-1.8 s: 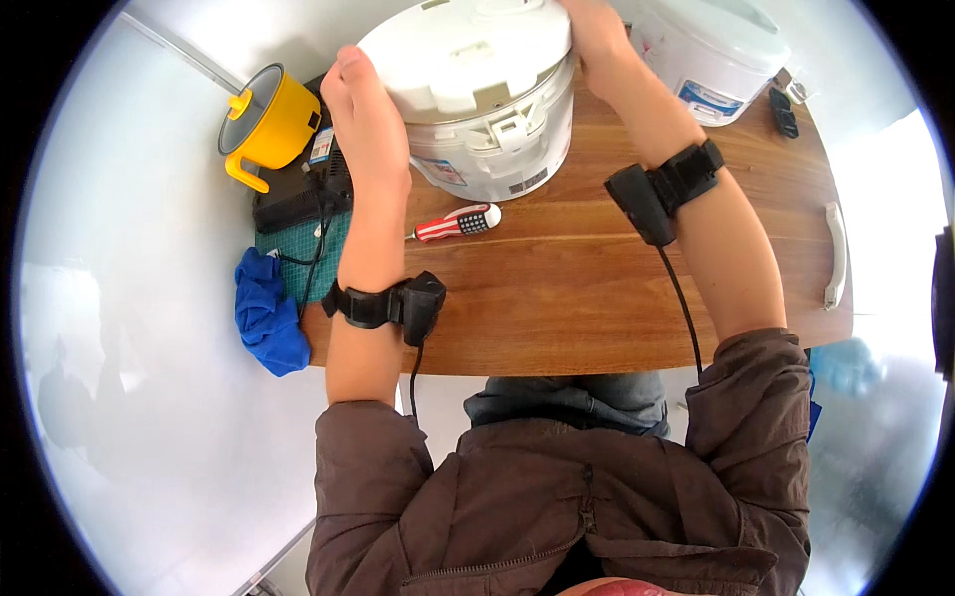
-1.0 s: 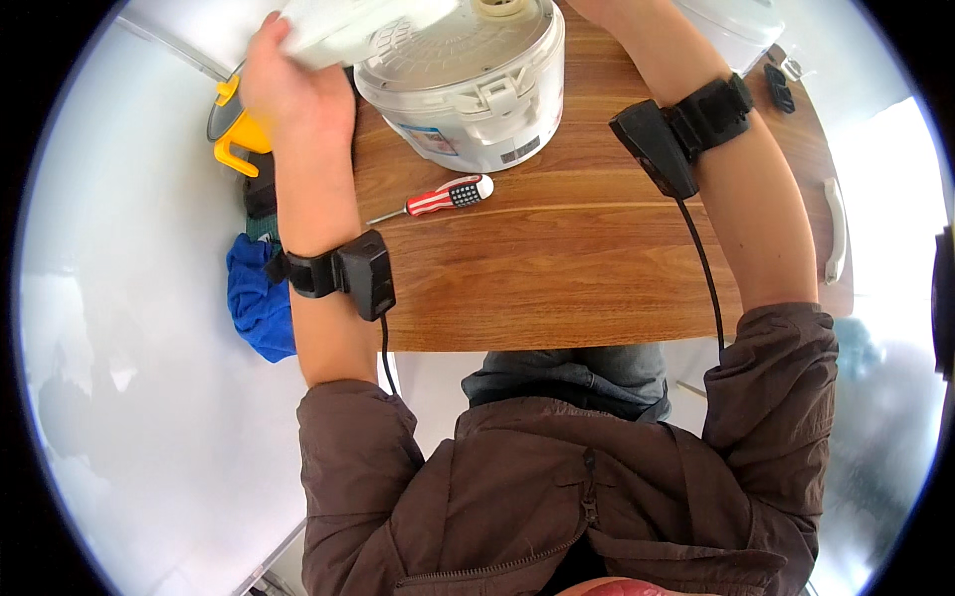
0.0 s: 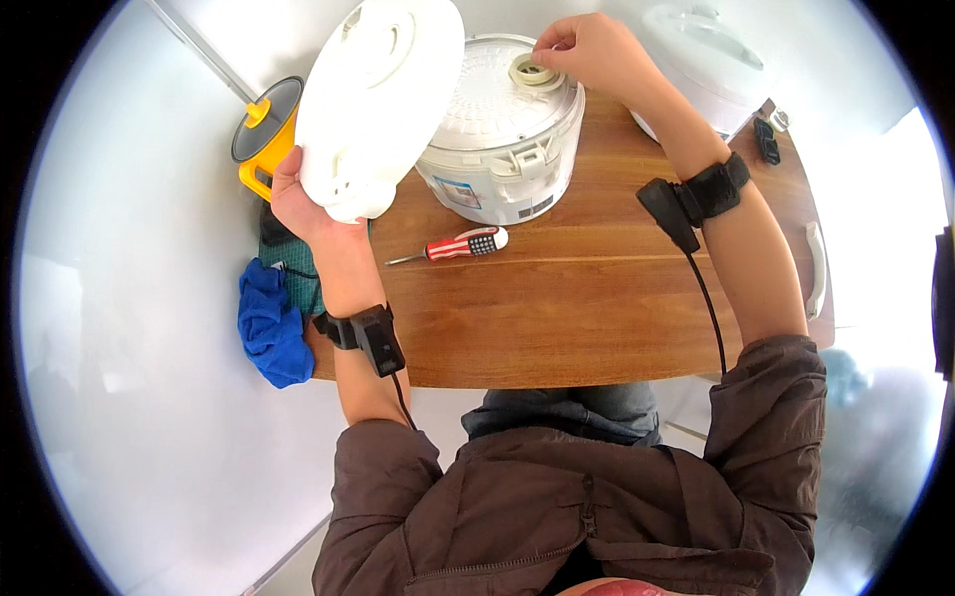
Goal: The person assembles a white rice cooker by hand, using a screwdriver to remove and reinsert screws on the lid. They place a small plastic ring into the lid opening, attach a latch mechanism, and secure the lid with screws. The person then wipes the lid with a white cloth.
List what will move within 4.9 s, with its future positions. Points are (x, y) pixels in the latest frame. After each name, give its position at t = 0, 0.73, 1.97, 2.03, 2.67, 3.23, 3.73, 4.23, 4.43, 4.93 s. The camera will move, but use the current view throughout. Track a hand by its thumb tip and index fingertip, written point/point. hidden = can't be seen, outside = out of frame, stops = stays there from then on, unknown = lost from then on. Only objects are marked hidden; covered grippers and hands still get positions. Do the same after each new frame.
white rice cooker lid cover: (379, 97) (419, 66) (476, 87) (477, 90) (480, 100) (489, 88) (506, 73) (476, 28) (450, 29) (443, 46)
translucent white sealing ring: (534, 72) (578, 39) (581, 73) (579, 73) (584, 78) (590, 70) (587, 58) (572, 53) (550, 55) (531, 68)
left hand: (296, 149)/(313, 114) (310, 115)/(339, 64) (375, 92)/(375, 70) (377, 98)/(374, 76) (395, 105)/(393, 68) (534, 214)/(531, 91) (534, 145)/(511, 73) (453, 72)/(426, 26) (431, 66)/(409, 24) (440, 66)/(420, 24)
right hand: (538, 56)/(539, 45) (595, 16)/(583, 24) (593, 46)/(575, 55) (591, 47)/(574, 56) (589, 53)/(578, 60) (602, 47)/(584, 52) (599, 34)/(579, 38) (590, 27)/(580, 33) (558, 23)/(555, 29) (537, 34)/(539, 39)

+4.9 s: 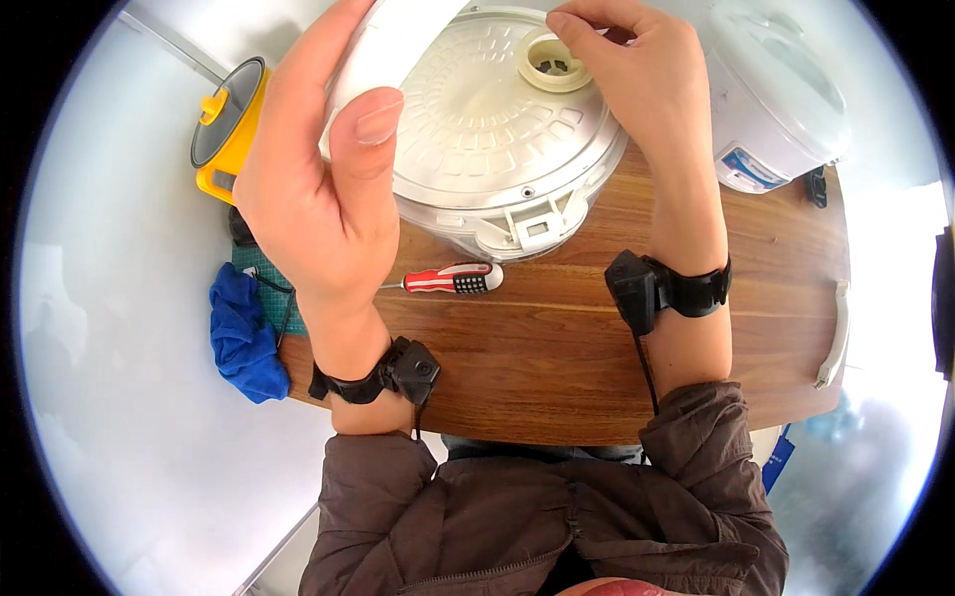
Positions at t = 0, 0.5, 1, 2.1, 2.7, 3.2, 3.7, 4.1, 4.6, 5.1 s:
white rice cooker lid cover: (391, 45) (405, 36) (405, 46) (400, 56) (478, 51) (485, 76) (474, 74) stops
translucent white sealing ring: (555, 63) (554, 67) (556, 65) (556, 66) (634, 54) (735, 55) (720, 134) (706, 139) (718, 232) (681, 183)
cream plastic steam valve: (555, 61) (555, 61) (554, 60) (553, 63) outside (745, 56) (740, 142) (725, 149) (731, 225) (693, 191)
left hand: (372, 97)/(360, 2) (369, 88)/(363, 8) (436, 100)/outside (448, 94)/outside (473, 105)/(445, 29) (560, 201)/(583, 118) (590, 209)/(574, 101) (661, 264)/(613, 84) (638, 235)/(672, 144) (583, 209)/(583, 159)
right hand: (570, 14)/(571, 21) (551, 75)/(568, 29) (554, 67)/(568, 44) (564, 89)/(567, 30) outside (793, 76)/(791, 1) (688, 199)/(762, 41) (648, 199)/(800, 50) (768, 241)/(756, 149) (739, 171)/(751, 155)

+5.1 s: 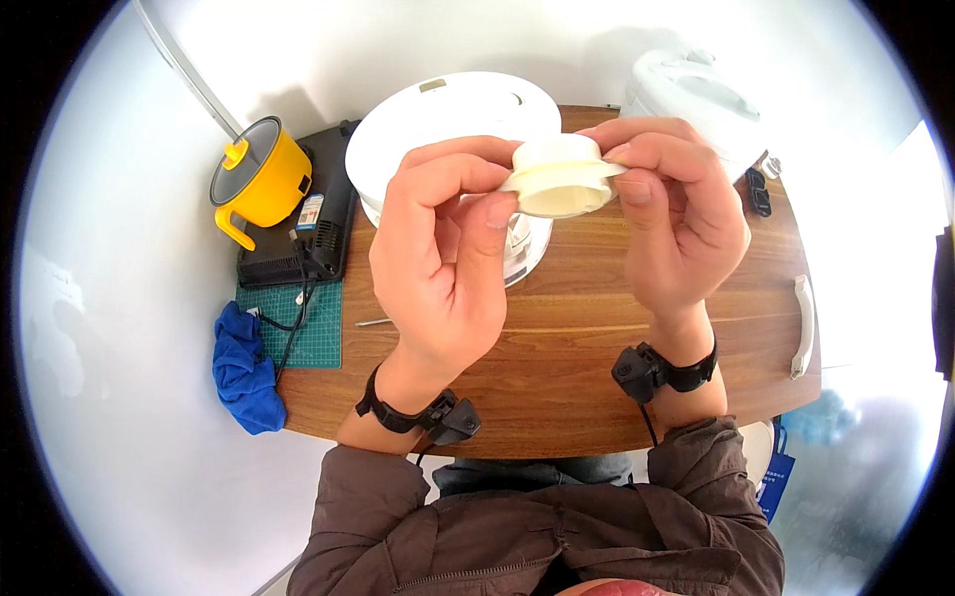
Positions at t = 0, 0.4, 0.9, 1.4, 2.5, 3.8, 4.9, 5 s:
translucent white sealing ring: (563, 177) (554, 180) (554, 182) (567, 196) (548, 196) (569, 179) (529, 186) (523, 185)
cream plastic steam valve: (563, 176) (555, 181) (554, 182) (569, 202) (549, 210) (572, 178) (525, 192) (519, 190)
left hand: (508, 200)/(502, 171) (490, 189)/(490, 173) (501, 181)/(494, 169) (517, 211)/(514, 196) (484, 184)/(493, 178) (517, 208)/(507, 161) (511, 196)/(476, 156) (503, 193)/(469, 155)
right hand: (603, 165)/(611, 154) (617, 148)/(588, 145) (606, 153)/(596, 147) (616, 141)/(592, 143) (592, 192)/(594, 170) (626, 149)/(609, 138) (590, 157)/(572, 158) (583, 162)/(569, 163)

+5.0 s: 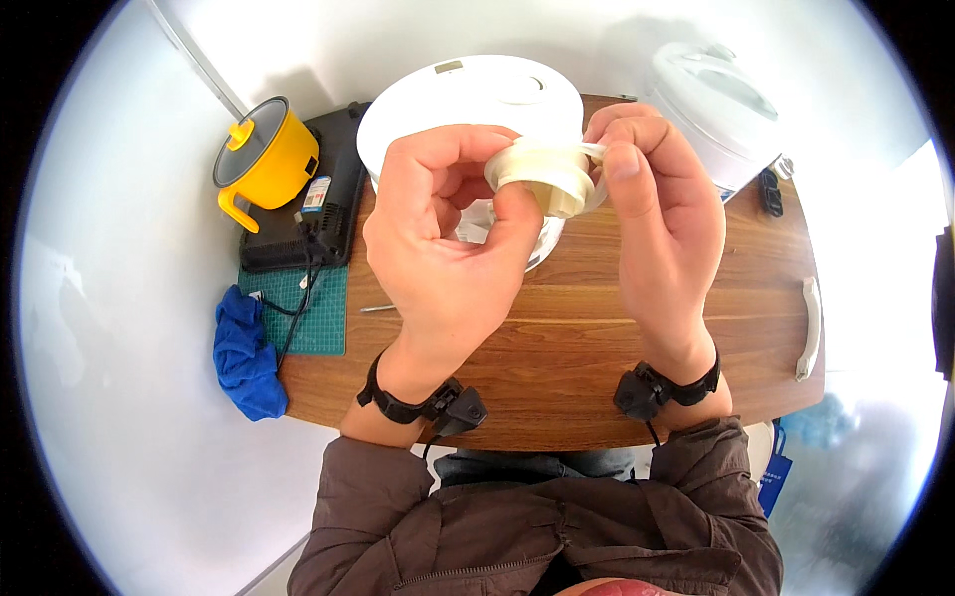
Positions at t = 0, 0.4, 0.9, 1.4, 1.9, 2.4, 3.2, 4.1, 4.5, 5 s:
translucent white sealing ring: (546, 171) (516, 176) (489, 175) (474, 174) (510, 181) (568, 134) (563, 133) (567, 163) (570, 182) (573, 170)
cream plastic steam valve: (542, 176) (518, 179) (491, 178) (476, 177) (511, 184) (571, 134) (566, 134) (567, 158) (572, 167) (573, 158)
left hand: (524, 178)/(490, 137) (505, 176)/(463, 141) (477, 170)/(429, 138) (452, 164)/(405, 142) (502, 174)/(455, 138) (536, 178)/(514, 140) (528, 175)/(509, 143) (526, 186)/(481, 118) (526, 180)/(535, 142) (512, 169)/(530, 149)
right hand: (611, 151)/(594, 151) (560, 167)/(586, 154) (547, 187)/(556, 156) (511, 217)/(550, 152) (554, 205)/(565, 105) (619, 136)/(606, 98) (601, 143)/(600, 95) (594, 194)/(601, 110) (582, 197)/(610, 102) (583, 259)/(581, 64)

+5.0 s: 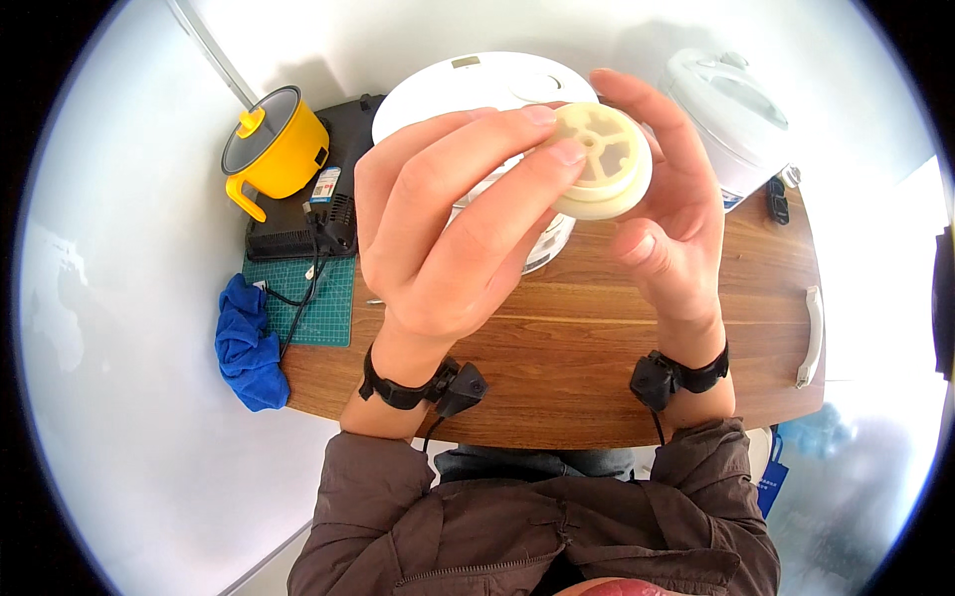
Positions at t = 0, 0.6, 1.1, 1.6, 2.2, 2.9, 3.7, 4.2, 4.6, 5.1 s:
white rice cooker lid cover: (485, 110) (485, 110) (485, 110) (485, 110) (461, 119) (434, 106) (367, 120) (364, 122) stops
translucent white sealing ring: (597, 170) (606, 178) (651, 144) (576, 70) (642, 99) (633, 123) (559, 109) hidden hidden hidden
cream plastic steam valve: (597, 158) (607, 167) (637, 127) (557, 67) (633, 95) (621, 123) (535, 110) stops
left hand: (534, 166)/(559, 146) (552, 175)/(574, 155) (597, 215)/(611, 180) (664, 394)/(680, 377) (465, 212)/(474, 135) (460, 154)/(447, 98) (412, 79)/(393, 82) (396, 79)/(386, 93) (395, 82)/(381, 98) (399, 85)/(384, 85)
right hand: (607, 257)/(606, 66) (675, 236)/(593, 65) (646, 169)/(640, 67) (594, 94)/(562, 46) (652, 130)/(627, 72) (643, 153)/(619, 95) (573, 118)/(551, 83) (579, 108)/(547, 68) (578, 100)/(565, 94) (582, 98)/(562, 101)

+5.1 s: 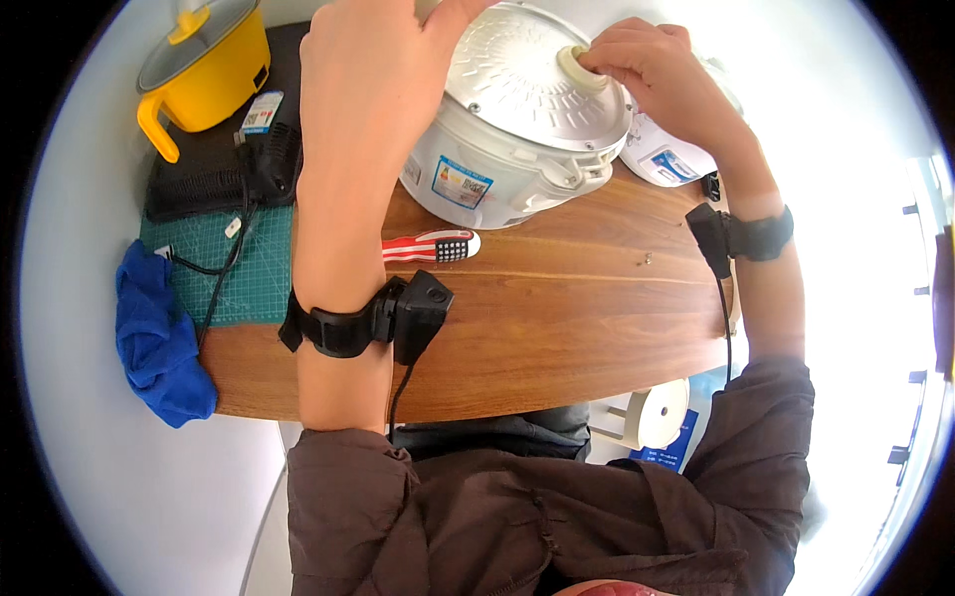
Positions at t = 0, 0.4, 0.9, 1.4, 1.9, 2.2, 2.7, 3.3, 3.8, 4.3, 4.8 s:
white rice cooker lid cover: (424, 9) (435, 0) outside outside (506, 8) (511, 11) (518, 49) (519, 54) (507, 55) (498, 60) (495, 62)
left hand: outside outside (496, 2)/outside outside (534, 40)/outside (552, 71)/(576, 15) (555, 140)/(594, 78) (529, 142)/(573, 78) (525, 156)/(571, 97) (508, 158)/(562, 107) (502, 158)/(564, 123)
right hand: (613, 65)/(588, 61) (645, 84)/(586, 69) (630, 74)/(590, 51) (633, 89)/(597, 62) (645, 20)/(604, 8) (671, 45)/(633, 18) (648, 110)/(629, 70) (645, 134)/(640, 82) (632, 134)/(626, 86) (617, 137)/(614, 91) (616, 135)/(612, 94)

